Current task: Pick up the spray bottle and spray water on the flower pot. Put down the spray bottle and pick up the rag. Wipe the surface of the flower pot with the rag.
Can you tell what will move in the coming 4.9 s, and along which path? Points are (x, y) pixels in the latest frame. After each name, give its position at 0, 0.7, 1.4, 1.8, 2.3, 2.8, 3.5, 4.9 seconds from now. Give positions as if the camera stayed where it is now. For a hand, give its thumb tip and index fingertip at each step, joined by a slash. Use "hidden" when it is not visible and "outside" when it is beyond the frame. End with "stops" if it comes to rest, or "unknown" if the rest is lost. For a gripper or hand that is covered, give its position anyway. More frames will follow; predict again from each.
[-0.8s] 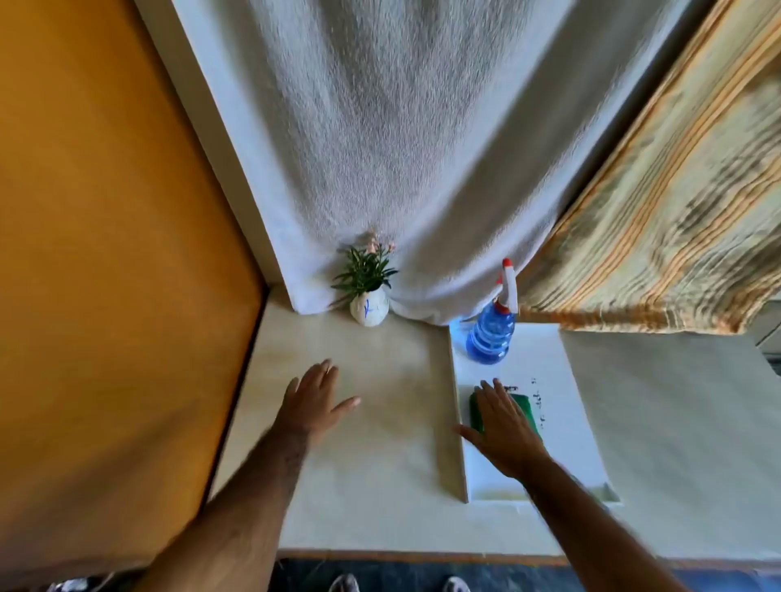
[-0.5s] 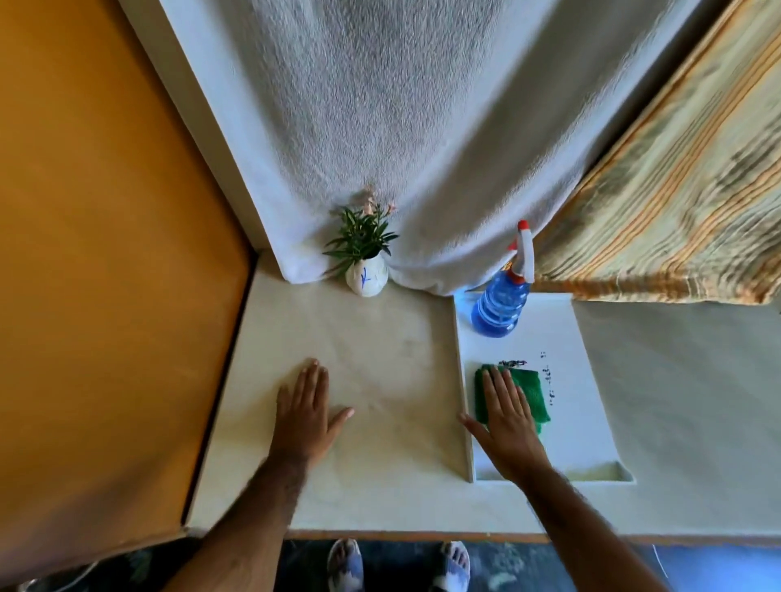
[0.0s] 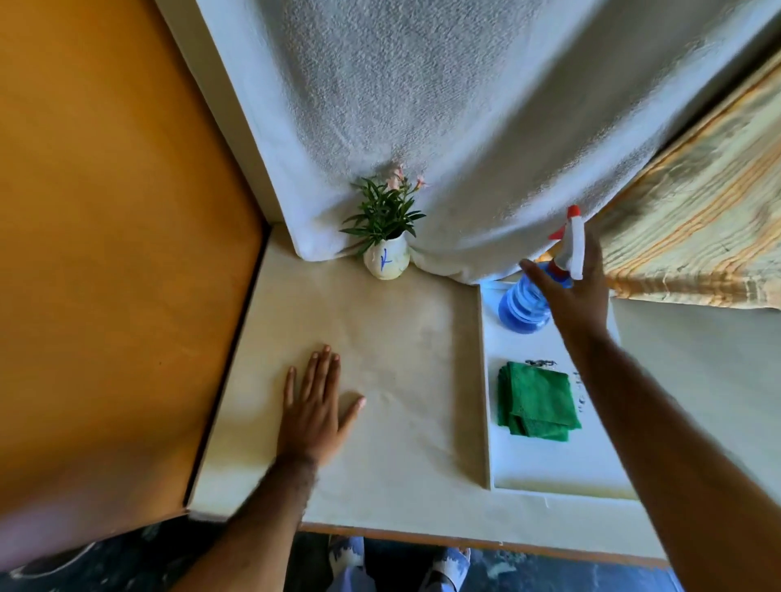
blue spray bottle: (539, 287) (479, 302) (425, 346) (428, 352) (512, 283) (535, 292) stops
folded green rag: (537, 400) (537, 400) (537, 400) (537, 400) (537, 400) (537, 400) (537, 400) (372, 280)
right hand: (524, 265)/(560, 234) (461, 275)/(463, 266) (386, 290)/(396, 301) (398, 302)/(400, 309) (513, 252)/(511, 239) (532, 258)/(538, 246) (507, 429)/(529, 383) (390, 282)/(370, 275)

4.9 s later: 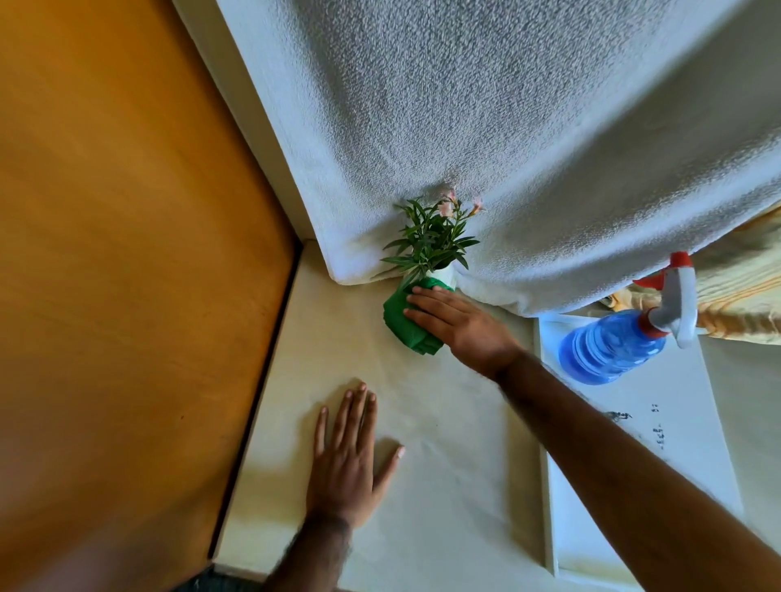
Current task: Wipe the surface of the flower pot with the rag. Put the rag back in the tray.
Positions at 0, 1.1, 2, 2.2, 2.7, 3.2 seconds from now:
folded green rag: (416, 316) (410, 338) (436, 330) (437, 335) (547, 414) (615, 468)
right hand: (437, 318)/(413, 307) (445, 344)/(405, 329) (454, 336)/(432, 319) (463, 342)/(434, 320) (575, 430)/(545, 387) (597, 497)/(606, 437)

